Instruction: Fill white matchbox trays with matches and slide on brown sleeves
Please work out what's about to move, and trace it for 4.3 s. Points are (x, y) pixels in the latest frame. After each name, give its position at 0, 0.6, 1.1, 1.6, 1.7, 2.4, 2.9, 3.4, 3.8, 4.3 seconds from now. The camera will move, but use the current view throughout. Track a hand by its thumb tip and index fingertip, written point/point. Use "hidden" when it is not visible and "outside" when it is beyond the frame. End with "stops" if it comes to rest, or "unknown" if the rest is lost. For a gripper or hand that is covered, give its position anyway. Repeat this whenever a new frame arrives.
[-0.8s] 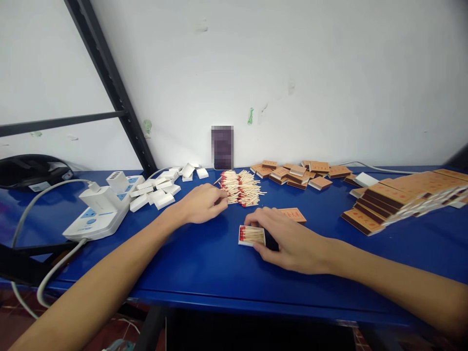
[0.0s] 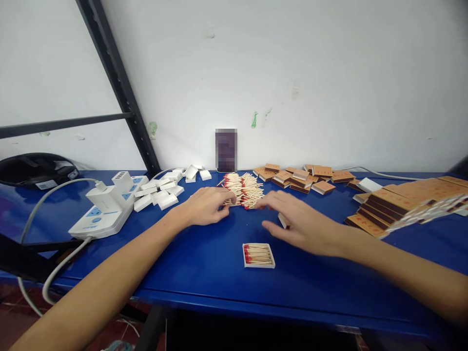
red-tipped match: hidden hidden (253, 211) (254, 226) (255, 226) (256, 221) (251, 238) hidden hidden hidden
red-tipped match: hidden hidden hidden (238, 222) (240, 223) (237, 221) (234, 226) (250, 248) hidden hidden
red-tipped match: hidden hidden hidden (253, 229) (254, 230) (252, 230) (252, 230) (264, 225) (252, 232) (259, 235)
red-tipped match: hidden hidden (245, 221) (245, 223) (244, 222) (243, 226) (243, 226) (242, 225) (241, 224) (234, 218)
left hand: (226, 206)/(232, 206) (230, 207)/(233, 210) (230, 205)/(234, 207) (245, 232)/(245, 223) (245, 232)/(244, 224) (232, 226)/(228, 223) (223, 232)/(222, 230) (246, 253)/(242, 248) (236, 228)/(240, 225) (237, 216)/(229, 217)
right hand: (265, 223)/(255, 212) (254, 205)/(252, 205) (256, 215)/(253, 217) (263, 226)/(263, 227) (263, 225)/(265, 229) (265, 222)/(270, 228) (265, 244)/(267, 248) (271, 226)/(271, 228) (259, 230)/(262, 236) (273, 238)/(275, 242)

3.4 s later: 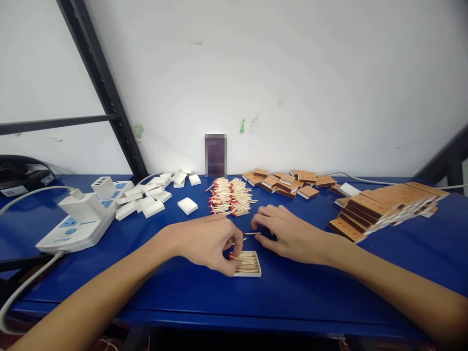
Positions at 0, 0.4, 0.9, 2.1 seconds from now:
red-tipped match: (252, 233) (239, 241) (245, 246) hidden
red-tipped match: (228, 234) (228, 233) (221, 227) hidden
left hand: (233, 264)/(229, 259) (224, 236)/(228, 233) (225, 224)/(217, 225) (230, 215)/(247, 211)
right hand: (259, 234)/(259, 235) (246, 238)/(250, 244) (260, 247)/(262, 251) (249, 215)/(247, 218)

